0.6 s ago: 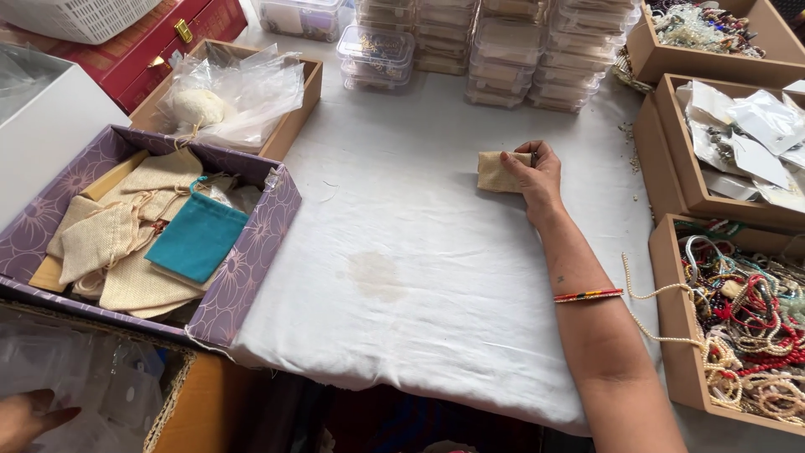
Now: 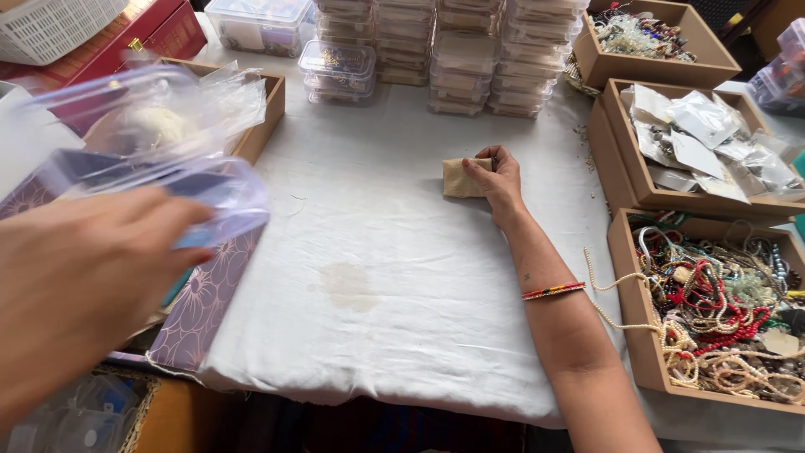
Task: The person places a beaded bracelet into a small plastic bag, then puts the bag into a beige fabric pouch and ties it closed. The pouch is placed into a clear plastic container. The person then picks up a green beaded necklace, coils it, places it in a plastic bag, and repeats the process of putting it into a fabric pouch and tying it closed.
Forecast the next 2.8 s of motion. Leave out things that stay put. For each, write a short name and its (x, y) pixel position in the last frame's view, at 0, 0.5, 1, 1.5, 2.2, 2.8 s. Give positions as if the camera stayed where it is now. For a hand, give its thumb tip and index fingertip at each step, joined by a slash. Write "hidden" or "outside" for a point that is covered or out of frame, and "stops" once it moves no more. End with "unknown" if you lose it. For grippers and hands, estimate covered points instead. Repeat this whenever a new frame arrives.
folded beige fabric pouch: (465, 177) (492, 156) (446, 170) (435, 184) (434, 187) (426, 185)
clear plastic container with hinged lid: (151, 170) (428, 161) (436, 157) (430, 161) stops
left hand: (205, 260)/(197, 224) (427, 189)/(424, 191) (430, 199)/(424, 168) (427, 205)/(432, 163) (436, 206)/(424, 174) (431, 207)/(420, 178)
right hand: (463, 160)/(477, 157) (499, 140)/(513, 148) (447, 164)/(465, 159) (440, 170)/(448, 167) (440, 184)/(455, 168) (433, 180)/(445, 189)

